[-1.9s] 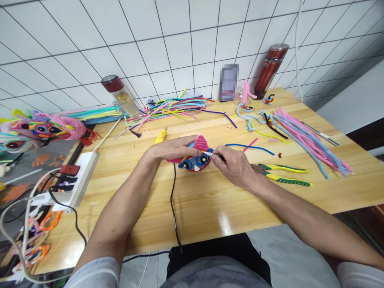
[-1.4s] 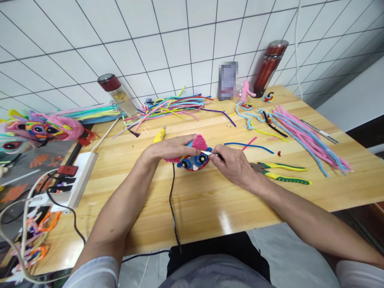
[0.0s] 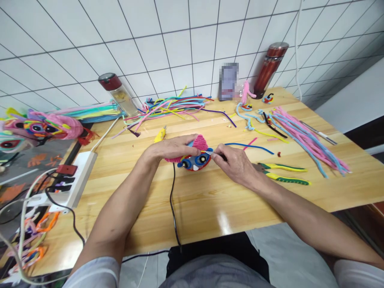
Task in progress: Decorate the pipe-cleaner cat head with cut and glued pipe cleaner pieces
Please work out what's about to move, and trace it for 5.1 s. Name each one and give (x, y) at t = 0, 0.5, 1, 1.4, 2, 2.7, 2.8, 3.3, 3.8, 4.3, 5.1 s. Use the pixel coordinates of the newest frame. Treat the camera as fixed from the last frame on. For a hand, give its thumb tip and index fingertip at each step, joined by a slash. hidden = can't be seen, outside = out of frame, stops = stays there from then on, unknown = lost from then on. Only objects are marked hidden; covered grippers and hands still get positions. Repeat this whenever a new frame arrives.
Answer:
pipe-cleaner cat head with pink ears: (194, 159) (195, 159) (197, 158) (198, 155) (214, 126) (206, 134) (205, 135) (207, 131) stops
small metal thread snips: (215, 154) (219, 153) (223, 149) (226, 146) (230, 142) stops
left hand: (203, 153)/(203, 150) (201, 153)/(203, 149) (203, 152)/(205, 147) (204, 148)/(208, 142) (188, 123)/(204, 115) (209, 152)/(210, 134) (208, 153)/(209, 134) (191, 128)/(185, 116) (244, 160)/(235, 170) (235, 161)/(238, 171) (240, 178)/(239, 187)
right hand: (214, 154)/(217, 159) (217, 152)/(219, 157) (223, 140)/(222, 137) (202, 169)/(204, 134) (211, 140)/(214, 120) (228, 130)/(230, 120) (228, 130)/(230, 120) (229, 132)/(231, 120) (238, 158)/(232, 155) (231, 163)/(226, 154) (231, 165)/(225, 162)

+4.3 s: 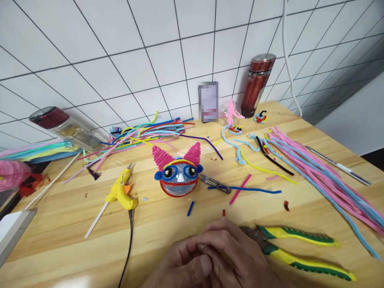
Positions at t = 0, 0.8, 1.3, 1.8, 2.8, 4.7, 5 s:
yellow-green pliers: (285, 246) (285, 246) (285, 246) (285, 246) (271, 247) (313, 143) (306, 143)
left hand: (207, 259)/(219, 262) (222, 287)/outside (215, 283)/(217, 284) outside outside outside outside
right hand: (204, 251)/(191, 243) (205, 256)/(194, 250) (212, 277)/(195, 277) (206, 278)/(200, 265) (288, 263)/(277, 228) (319, 146)/(323, 140) (317, 148)/(319, 141)

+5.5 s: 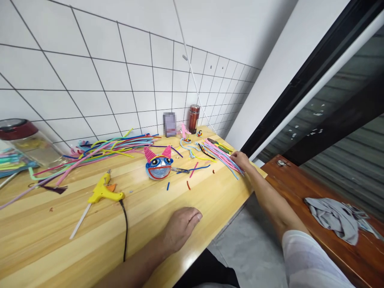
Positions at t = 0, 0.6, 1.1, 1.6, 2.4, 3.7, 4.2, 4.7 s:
pipe-cleaner cat head with pink ears: (159, 165) (159, 165) (159, 165) (159, 165) (159, 165) (155, 185) (156, 186) (146, 177)
slim silver craft knife: (233, 155) (234, 171) (208, 184) (208, 181) hidden (212, 182) stops
left hand: (200, 213)/(200, 223) (198, 211)/(197, 221) (201, 213)/(197, 223) (202, 213)/(197, 222) (154, 166)/(136, 155) (164, 194)/(145, 180) (165, 194)/(148, 180) (158, 185)/(136, 180)
right hand: (229, 156)/(231, 154) (238, 178)/(236, 179) (214, 186)/(214, 182) (214, 184)/(214, 184) (176, 162)/(176, 156) (175, 175)/(172, 167) (176, 184)/(172, 171) (191, 156)/(189, 156)

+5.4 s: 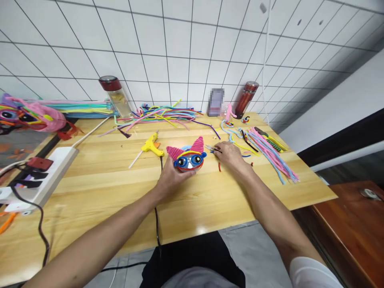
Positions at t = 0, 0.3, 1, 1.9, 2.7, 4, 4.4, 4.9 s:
small metal thread snips: (212, 149) (214, 146) (217, 143) (221, 144) stops
left hand: (194, 170)/(180, 157) (194, 171)/(180, 154) (194, 173)/(182, 156) (198, 176)/(184, 154) stops
right hand: (216, 150)/(214, 148) (218, 149)/(215, 147) (221, 146)/(218, 144) (208, 160)/(203, 156) (206, 163)/(200, 159) (207, 164)/(198, 157) stops

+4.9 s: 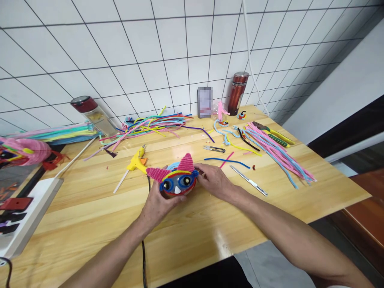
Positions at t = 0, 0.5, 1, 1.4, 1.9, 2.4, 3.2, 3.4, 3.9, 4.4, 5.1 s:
pipe-cleaner cat head with pink ears: (176, 180) (178, 182) (179, 180) (179, 179) (180, 179) (178, 181) (180, 181) (182, 181) (182, 180) (185, 180) (186, 180)
slim silver craft knife: (249, 181) (249, 181) (249, 181) (243, 175) (258, 161) (259, 165) (258, 168) (255, 168) (254, 169) (248, 180) (248, 180)
right hand: (199, 175)/(187, 167) (200, 173)/(188, 167) (232, 142)/(228, 137) (250, 181)/(248, 177) (266, 164)/(263, 165) (265, 168)/(263, 169) (267, 172)/(265, 171) (265, 168)/(266, 168) (269, 168)/(266, 168) (241, 175)/(240, 173) (215, 182)/(216, 179)

